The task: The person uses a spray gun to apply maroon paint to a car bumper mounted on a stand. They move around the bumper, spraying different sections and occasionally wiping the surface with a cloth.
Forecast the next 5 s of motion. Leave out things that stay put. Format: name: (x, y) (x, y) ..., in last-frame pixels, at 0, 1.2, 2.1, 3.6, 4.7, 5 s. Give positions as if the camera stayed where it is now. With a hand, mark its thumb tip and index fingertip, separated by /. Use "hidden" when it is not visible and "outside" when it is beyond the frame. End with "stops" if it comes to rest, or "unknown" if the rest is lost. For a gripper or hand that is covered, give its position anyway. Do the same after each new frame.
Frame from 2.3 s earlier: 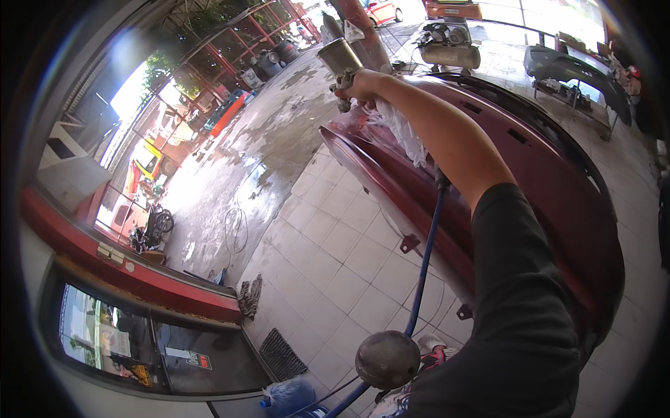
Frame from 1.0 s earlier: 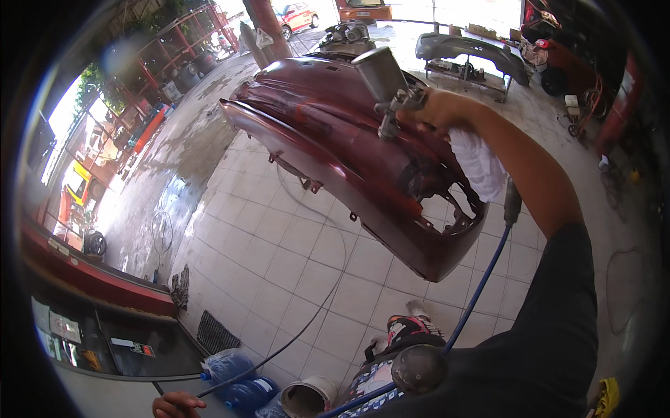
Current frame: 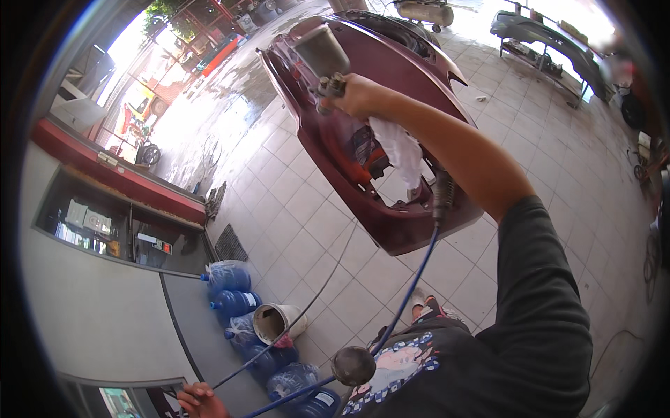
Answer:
metal spray gun with paint cup: (329, 75) (432, 172) (461, 161) (423, 169) (523, 253) (526, 250)
blue air hose with ball filter: (354, 365) (453, 350) (490, 312) (432, 323) (422, 335) (432, 343)
white cloth: (399, 150) (513, 217) (532, 183) (445, 263) (519, 323) (532, 309)
left hand: (177, 401)/(195, 403) outside (451, 394)/(455, 388) (343, 365)/(358, 367) (380, 347)/(382, 352) (409, 357)/(410, 364)
right hand: (319, 105)/(330, 102) (449, 204)/(443, 188) (478, 187)/(471, 173) (414, 201)/(420, 178) (510, 274)/(515, 259) (521, 269)/(523, 254)

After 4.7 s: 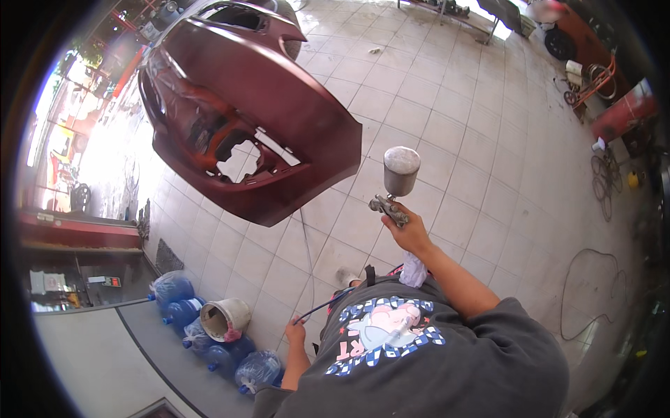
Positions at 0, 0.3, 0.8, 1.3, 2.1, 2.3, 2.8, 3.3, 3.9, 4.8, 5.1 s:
metal spray gun with paint cup: (395, 192) (408, 189) (418, 170) (430, 107) (373, 92) (367, 99) (350, 147) (417, 125) (384, 80) (358, 29) (356, 26)
blue air hose with ball filter: (337, 297) (346, 303) (372, 286) (436, 184) (449, 151) (448, 149) (449, 161) (455, 151) (443, 139) (440, 150) (421, 149)
white cloth: (412, 270) (432, 251) (453, 221) (472, 143) (424, 105) (413, 97) (398, 144) (419, 107) (417, 97) (412, 78) (418, 67)
left hand: (298, 317)/(303, 322) (325, 322)/(330, 328) (359, 306)/(359, 314) (391, 227)/(394, 230) (471, 183)/(472, 187) (478, 177)/(479, 181) (483, 184)/(482, 187) (475, 192)/(471, 191) (431, 203)/(430, 208) (423, 229)/(425, 235) (426, 233)/(427, 239)
right hand: (383, 218)/(387, 201) (405, 210)/(405, 194) (418, 190)/(414, 179) (436, 126)/(429, 116) (392, 95)/(378, 98) (385, 102)/(371, 106) (364, 151)/(356, 155) (431, 126)/(420, 127) (400, 92)/(387, 85) (363, 49)/(353, 32) (366, 46)/(353, 37)

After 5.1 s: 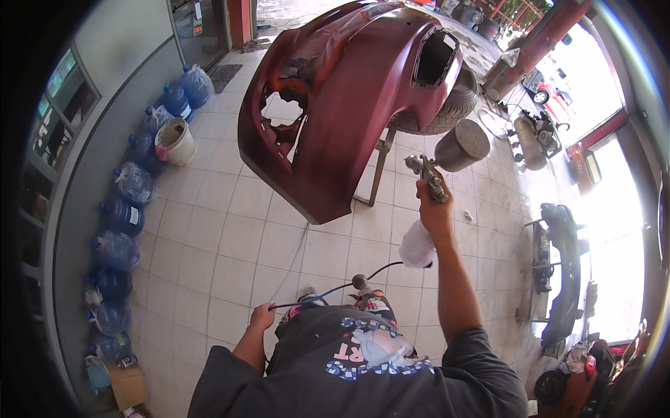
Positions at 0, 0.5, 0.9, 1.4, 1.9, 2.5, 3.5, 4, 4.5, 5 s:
metal spray gun with paint cup: (440, 165) (436, 146) (465, 82) (462, 68) (427, 164) (377, 271) (322, 318) (300, 270) (354, 258) (317, 241)
blue air hose with ball filter: (359, 282) (377, 283) (379, 259) (372, 254) (379, 285) (339, 316) (284, 376) (244, 313) (261, 303) (262, 305)
white cloth: (417, 245) (450, 229) (463, 160) (457, 143) (455, 232) (363, 333) (280, 366) (251, 323) (299, 311) (286, 312)
left hand: (275, 306)/(271, 308) (286, 300)/(283, 303) (302, 306)/(299, 306) (303, 312)/(300, 314) (291, 310)/(287, 313) (346, 303)/(353, 299) (291, 368)/(304, 352) (265, 310)/(275, 309) (182, 260)/(180, 258) (216, 269)/(220, 266)
right hand: (418, 183)/(427, 168) (425, 169)/(422, 161) (450, 96)/(448, 93) (446, 81)/(445, 76) (421, 193)/(421, 170) (356, 294)/(365, 275) (296, 328)/(297, 325) (275, 277)/(278, 284) (332, 262)/(350, 255) (295, 255)/(306, 247)

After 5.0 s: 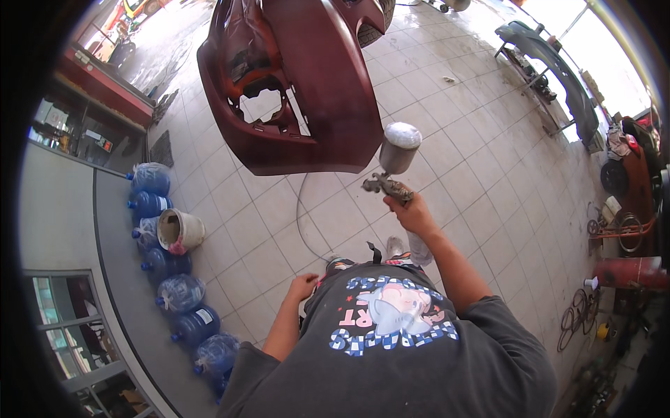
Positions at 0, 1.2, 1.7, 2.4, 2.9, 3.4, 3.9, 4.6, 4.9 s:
metal spray gun with paint cup: (392, 173) (421, 120) (395, 113) (356, 107) (410, 52) (367, 56) (373, 29) outside (335, 1)
blue air hose with ball filter: (396, 261) (407, 242) (398, 250) (348, 241) (320, 257) (313, 260) (316, 249) (285, 219) (230, 232)
white cloth: (419, 249) (415, 212) (404, 212) (378, 210) (408, 159) (389, 157) (387, 127) (400, 79) (355, 90)
left hand: (316, 280)/(316, 276) (355, 245)/(355, 239) (389, 263)/(400, 251) (311, 256)/(306, 253) (309, 273)/(305, 267) (284, 276)/(278, 281) (284, 264)/(278, 268) (235, 225)/(239, 225) (168, 222)/(182, 222)
right hand: (386, 199)/(387, 186) (398, 142)/(412, 122) (377, 137)/(382, 129) (339, 136)/(344, 129) (384, 77)/(404, 62) (349, 83)/(357, 69) (355, 55)/(364, 36) (367, 10)/(381, 0) (317, 25)/(331, 16)

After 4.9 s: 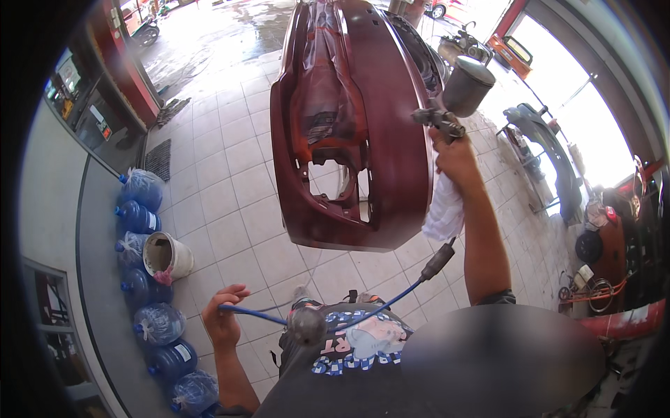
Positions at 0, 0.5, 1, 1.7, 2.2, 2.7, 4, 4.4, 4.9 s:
metal spray gun with paint cup: (449, 111) (464, 81) (423, 65) (493, 73) (493, 113) (491, 120) (463, 104) (454, 72) (429, 42)
blue air hose with ball filter: (307, 324) (347, 330) (339, 358) (396, 303) (433, 323) (428, 292) (458, 214) (456, 185) (456, 146)
white cloth: (444, 208) (462, 169) (435, 165) (479, 145) (496, 188) (491, 185) (483, 136) (472, 103) (448, 70)
left hand: (227, 302)/(237, 300) (250, 328)/(254, 319) (235, 338)/(241, 328) (314, 343)/(313, 338) (372, 339)/(376, 336) (389, 322)/(391, 320) (466, 232)/(456, 236) (468, 200)/(459, 205) (476, 152)/(469, 158)
right hand: (428, 130)/(436, 120) (444, 94)/(451, 105) (403, 82)/(412, 87) (470, 83)/(479, 89) (483, 125)/(483, 131) (479, 135)/(479, 134) (469, 117)/(462, 105) (458, 81)/(451, 74) (434, 49)/(428, 45)

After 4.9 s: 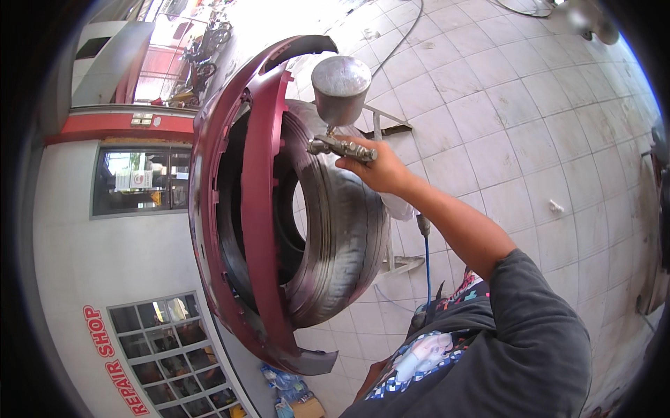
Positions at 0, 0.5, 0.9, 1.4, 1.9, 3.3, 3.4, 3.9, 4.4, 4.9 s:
metal spray gun with paint cup: (338, 127) (339, 48) (336, 68) (307, 235) (309, 354) (273, 30) (279, 21) (229, 71) (211, 278) (245, 375)
blue air hose with ball filter: (421, 318) (433, 283) (446, 294) (459, 319) (458, 331) (459, 238) (462, 233) (464, 247) (471, 323) (460, 350)
white cloth: (397, 206) (381, 114) (391, 139) (398, 306) (379, 398) (379, 58) (375, 45) (348, 85) (328, 337) (310, 413)
left hand: (400, 362)/(401, 355) (420, 337)/(420, 329) (423, 345)/(421, 334) (425, 362)/(425, 352) (425, 363)/(428, 358) (420, 308)/(418, 293) (422, 306)/(419, 291) (423, 310)/(420, 297) (418, 342)/(420, 330) (412, 355)/(415, 346)
right hand: (338, 165)/(336, 141) (333, 71)/(333, 62) (333, 92)/(330, 82) (322, 273)/(314, 242) (327, 375)/(316, 354) (284, 45)/(298, 43) (287, 34)/(301, 34) (234, 85)/(260, 80) (229, 292)/(251, 283) (263, 387)/(271, 376)

